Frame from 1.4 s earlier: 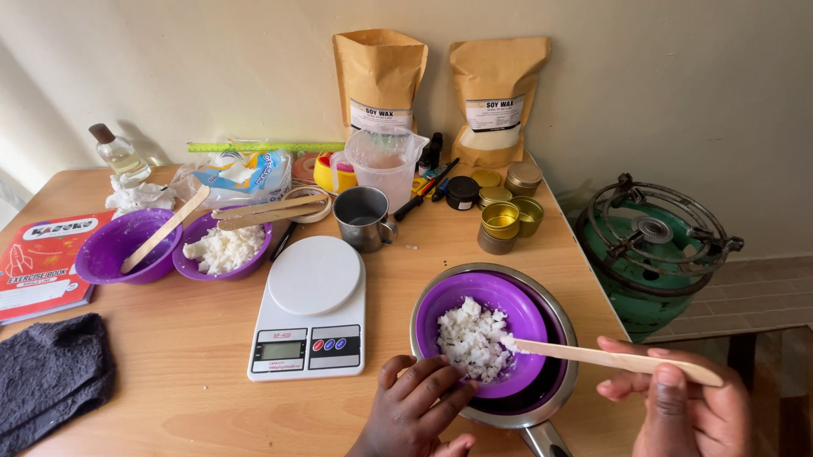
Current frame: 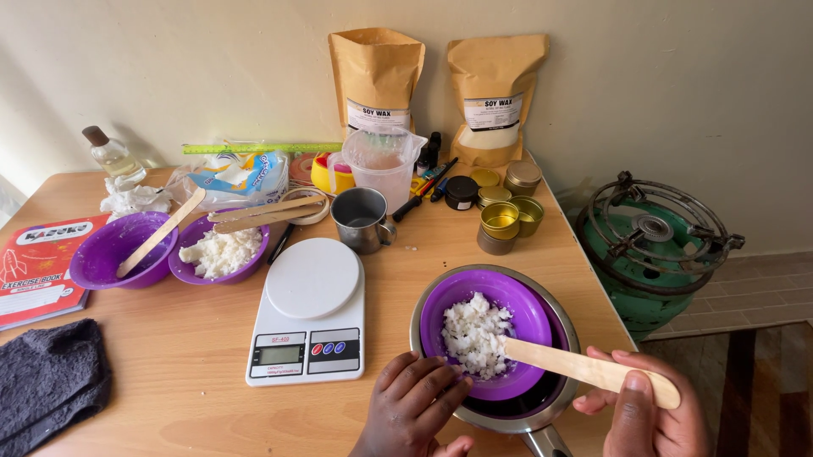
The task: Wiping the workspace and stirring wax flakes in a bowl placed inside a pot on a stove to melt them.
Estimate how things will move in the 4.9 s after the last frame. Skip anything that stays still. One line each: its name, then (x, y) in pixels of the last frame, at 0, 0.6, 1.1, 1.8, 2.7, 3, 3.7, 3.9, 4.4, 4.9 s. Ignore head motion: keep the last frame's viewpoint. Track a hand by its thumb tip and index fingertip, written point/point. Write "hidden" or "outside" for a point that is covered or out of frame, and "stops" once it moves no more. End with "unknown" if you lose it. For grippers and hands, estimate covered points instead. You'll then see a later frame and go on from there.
wooden stirring stick: (592, 371) (609, 361) (598, 365) (590, 364) (571, 352) (574, 352) (575, 348) (574, 348) (566, 349) (557, 350)
purple bowl with wax flakes: (485, 334) (494, 341) (506, 345) (493, 336) (477, 326) stops
left hand: (474, 443)/(469, 382) (473, 443)/(468, 385) (473, 443)/(470, 382) (481, 448)/(472, 391) (471, 434)/(464, 381) (473, 431)/(460, 385) (470, 431)/(453, 386) stops
right hand: (637, 375)/(615, 363) (656, 374)/(636, 357) (631, 388)/(610, 356) (618, 381)/(597, 356) (603, 363)/(581, 345) (606, 362)/(588, 344) (617, 354)/(596, 339) (617, 354)/(598, 341) (611, 355)/(592, 342) (605, 357)/(585, 342)

